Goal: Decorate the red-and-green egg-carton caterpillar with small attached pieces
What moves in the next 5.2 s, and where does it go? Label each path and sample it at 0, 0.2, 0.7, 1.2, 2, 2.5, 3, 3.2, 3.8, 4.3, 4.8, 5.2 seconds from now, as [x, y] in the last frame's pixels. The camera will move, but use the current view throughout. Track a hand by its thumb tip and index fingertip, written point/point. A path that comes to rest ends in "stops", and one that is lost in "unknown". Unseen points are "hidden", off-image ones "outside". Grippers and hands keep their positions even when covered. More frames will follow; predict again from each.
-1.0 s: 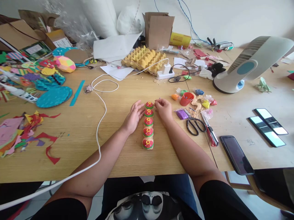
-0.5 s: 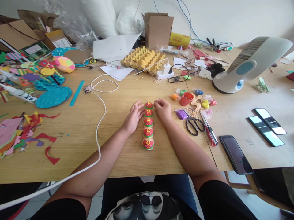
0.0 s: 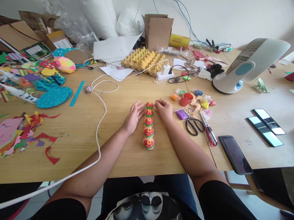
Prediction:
thin antenna stick with clay tip: hidden hidden hidden hidden hidden [160, 112] [159, 112] [160, 113] [170, 101] [164, 102] [160, 101] [157, 102]
right hand: [156, 102]/[155, 101] [155, 102]/[155, 102] [156, 102]/[156, 102] [156, 102]/[155, 102] [156, 102]/[155, 100] [164, 103]/[163, 96] [163, 112]/[162, 112] [162, 112]/[161, 114] [171, 98]/[173, 94] [165, 99]/[163, 99] [157, 101]/[158, 102] [156, 102]/[156, 103]

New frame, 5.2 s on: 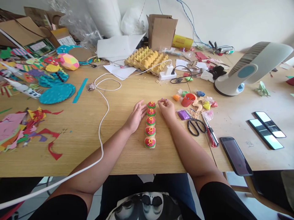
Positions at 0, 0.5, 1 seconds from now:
left hand: [139, 103]/[144, 100] [139, 103]/[142, 101] [145, 113]/[144, 106]

